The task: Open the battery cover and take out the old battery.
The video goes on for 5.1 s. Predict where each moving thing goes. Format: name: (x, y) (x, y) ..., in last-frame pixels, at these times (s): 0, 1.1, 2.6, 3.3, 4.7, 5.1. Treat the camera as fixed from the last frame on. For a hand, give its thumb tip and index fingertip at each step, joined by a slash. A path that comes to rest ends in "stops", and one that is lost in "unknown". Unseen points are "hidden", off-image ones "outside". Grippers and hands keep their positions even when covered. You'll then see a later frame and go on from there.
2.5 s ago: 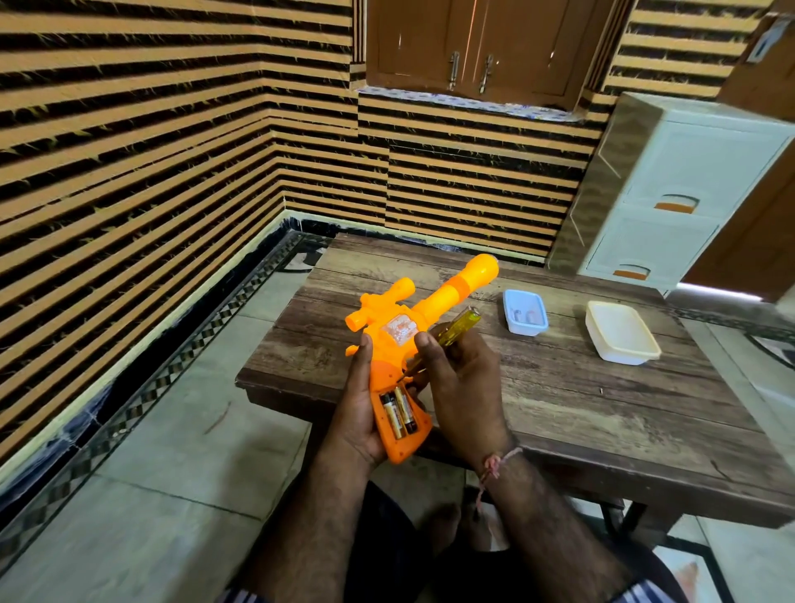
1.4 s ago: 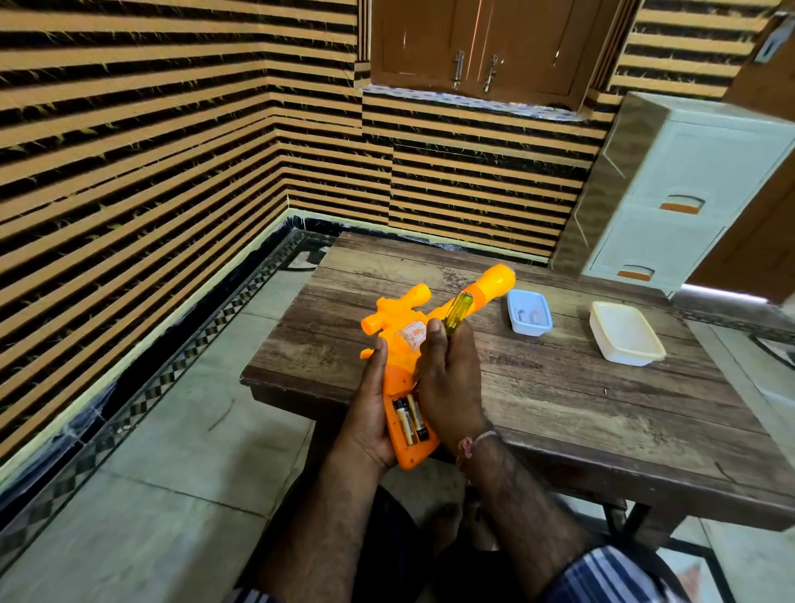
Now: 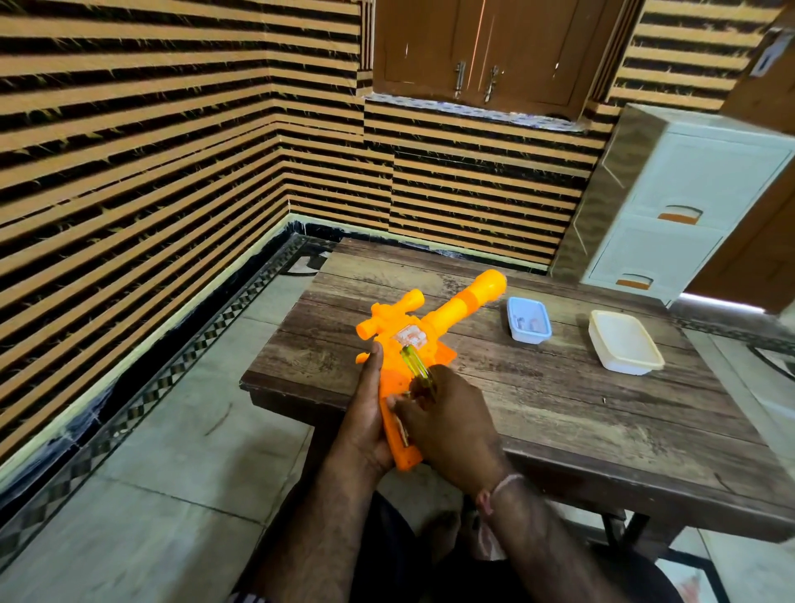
yellow screwdriver: (419, 370) (484, 354) (449, 360) (434, 403) (450, 367) (408, 412)
AA battery: (401, 429) (401, 424) (403, 426) (402, 424) (403, 423) (420, 407)
right hand: (394, 394)/(412, 392) (468, 338)/(454, 342) (426, 348)/(420, 374) (403, 391)/(417, 389) (422, 361)/(418, 356) (400, 409)/(412, 398)

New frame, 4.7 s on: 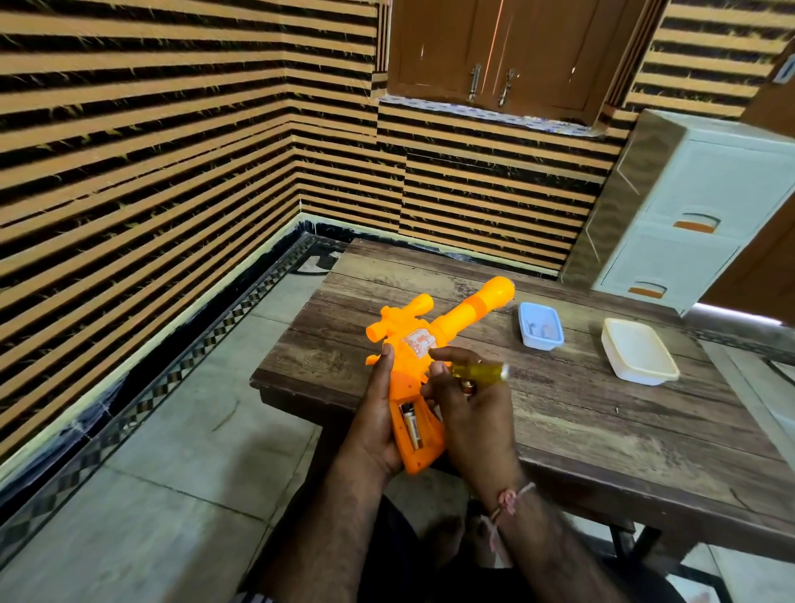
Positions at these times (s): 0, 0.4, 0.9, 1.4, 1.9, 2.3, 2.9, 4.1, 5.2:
yellow screwdriver: (462, 372) (419, 416) (501, 372) (537, 398) (467, 408) (460, 397) (460, 393) (454, 384) (456, 380)
AA battery: (412, 426) (430, 412) (458, 388) (487, 423) hidden hidden hidden hidden hidden
AA battery: hidden hidden (407, 413) (402, 412) (405, 427) (407, 427) (408, 427) (411, 430) (415, 434)
right hand: (434, 365)/(430, 359) (411, 413)/(423, 402) (463, 360)/(471, 366) (479, 368)/(468, 367) (426, 402)/(430, 403) (419, 393)/(424, 401) (417, 384)/(424, 404) (417, 383)/(424, 389) (418, 382)/(429, 410)

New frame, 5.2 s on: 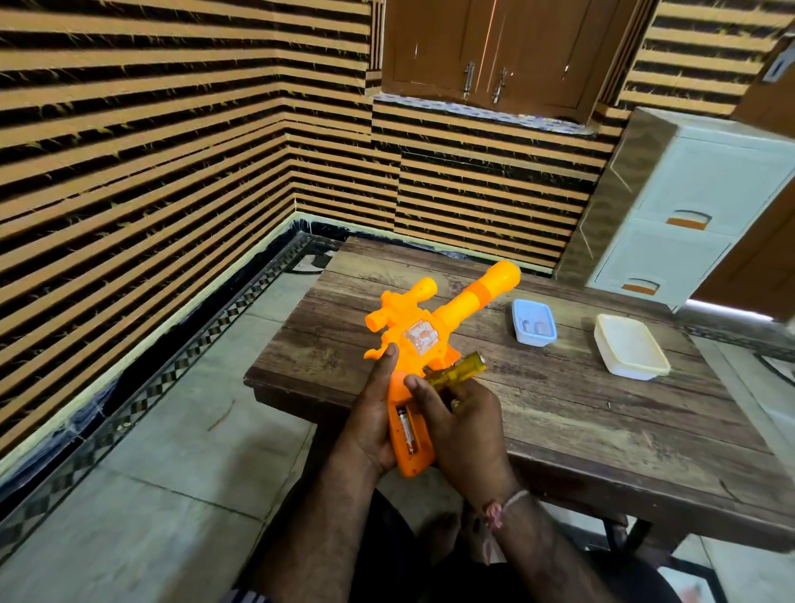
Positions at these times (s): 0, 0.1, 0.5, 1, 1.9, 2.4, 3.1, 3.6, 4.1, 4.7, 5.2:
yellow screwdriver: (447, 375) (445, 361) (452, 361) (460, 402) (457, 387) (467, 385) (457, 393) (456, 356) (457, 366) (461, 364) (461, 378)
left hand: (395, 350)/(447, 360) (403, 353)/(450, 364) (390, 350)/(442, 356) (388, 346)/(434, 353) (394, 345)/(440, 357) (397, 343)/(439, 351) (393, 343)/(434, 342) (406, 347)/(444, 350) (391, 351)/(445, 361) stops
right hand: (410, 378)/(421, 406) (411, 367)/(424, 395) (415, 361)/(422, 386) (418, 394)/(426, 431) (419, 379)/(420, 403) (426, 377)/(423, 392) (415, 388)/(410, 396) (419, 359)/(417, 381) (422, 363)/(414, 377) (435, 364)/(421, 372) (427, 372)/(419, 391)

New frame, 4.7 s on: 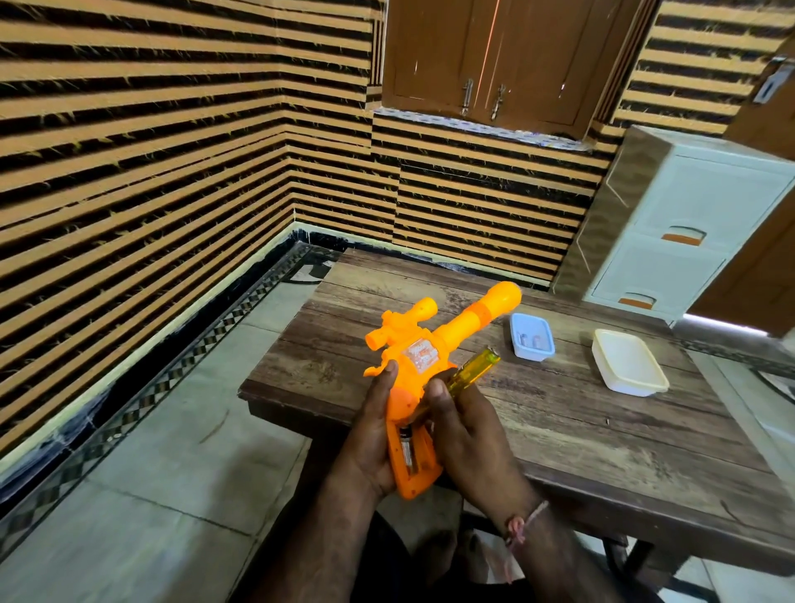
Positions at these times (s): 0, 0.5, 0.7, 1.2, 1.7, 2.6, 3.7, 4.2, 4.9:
yellow screwdriver: (460, 380) (459, 395) (454, 416) (462, 397) (463, 381) (443, 395) (409, 436) (513, 393) (576, 380)
AA battery: (407, 450) (405, 447) (403, 446) (403, 452) (410, 455) (412, 458) hidden hidden (535, 442)
left hand: (393, 370)/(444, 380) (391, 366)/(446, 380) (391, 362)/(442, 384) (411, 371)/(452, 384) (419, 370)/(457, 378) (404, 373)/(452, 385) (407, 370)/(444, 389) (411, 360)/(446, 380) (402, 366)/(437, 377)
right hand: (433, 381)/(419, 389) (426, 389)/(417, 408) (419, 405)/(409, 408) (419, 386)/(415, 419) (430, 375)/(419, 406) (409, 398)/(411, 418) (399, 407)/(405, 411) (488, 360)/(473, 373) (532, 376)/(519, 397)

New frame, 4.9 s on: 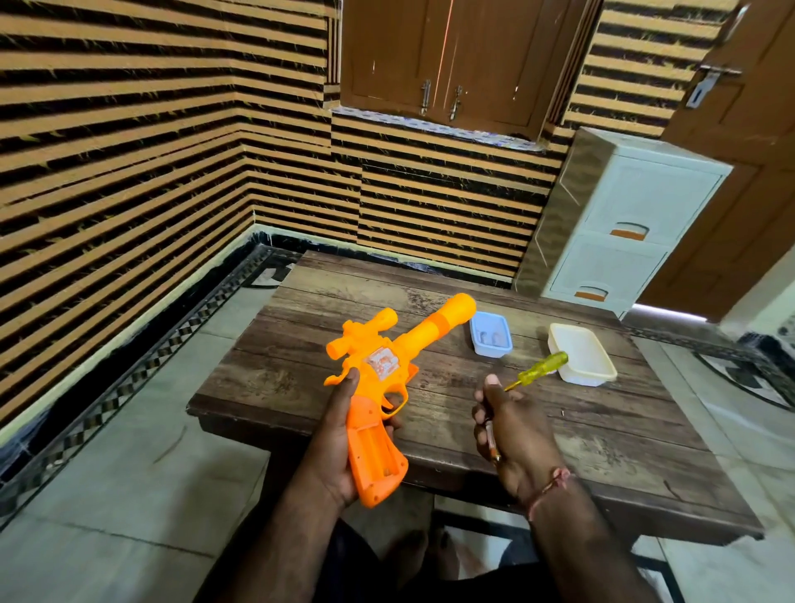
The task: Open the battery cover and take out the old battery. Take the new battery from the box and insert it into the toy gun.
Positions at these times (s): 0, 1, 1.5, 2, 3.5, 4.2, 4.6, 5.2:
orange toy gun: (381, 369) (359, 351) (330, 349) (326, 344) (308, 332) (310, 349) stops
yellow screwdriver: (527, 377) (498, 370) (508, 368) (516, 386) stops
AA battery: (492, 440) (509, 447) (514, 434) hidden hidden hidden hidden hidden
left hand: (358, 371)/(395, 380) (333, 356)/(376, 362) (316, 344)/(343, 348) (307, 351)/(337, 349) (302, 335)/(317, 340) (291, 370)/(290, 366) (421, 345)/(424, 348) (487, 356)/(492, 364)
right hand: (488, 374)/(475, 396) (502, 399)/(482, 391) (505, 392)/(493, 385) (512, 393)/(523, 415) (363, 390)/(366, 414) (431, 383)/(421, 399) (627, 379)/(633, 407) (614, 366)/(615, 382)

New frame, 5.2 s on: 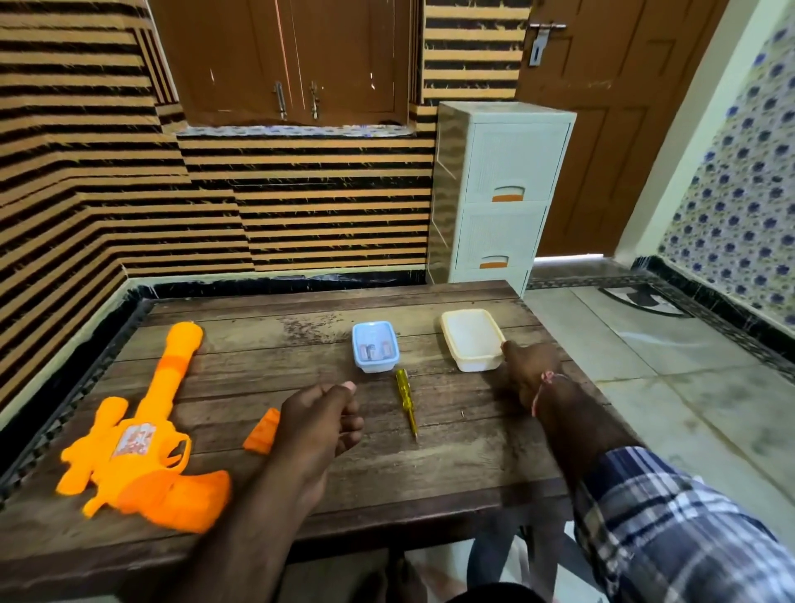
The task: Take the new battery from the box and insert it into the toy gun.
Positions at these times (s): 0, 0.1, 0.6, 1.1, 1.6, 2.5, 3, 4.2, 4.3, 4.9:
white plastic container: (473, 346) (469, 342) (217, 493) (225, 503) (240, 509) (254, 491) (258, 492) (255, 495) (249, 495) (226, 509)
cream translucent container lid: (473, 336) (468, 332) (219, 482) (219, 497) (225, 506) (220, 492) (229, 486) (234, 487) (231, 486) (213, 487)
left hand: (352, 387)/(359, 394) (346, 390)/(355, 398) (129, 476)/(227, 432) (161, 483)/(253, 454) (197, 476)/(266, 471) (195, 473)/(283, 454) (212, 469)/(286, 459) (203, 462)/(284, 452) (194, 455)/(275, 443) (176, 475)/(233, 432)
right hand: (504, 345)/(512, 360) (502, 341)/(507, 361) (280, 494)/(299, 552) outside/(206, 566) (180, 574)/(225, 543) (207, 546)/(235, 558) (223, 529)/(245, 535) (222, 537)/(246, 543) (214, 550)/(241, 545) (215, 553)/(210, 521)

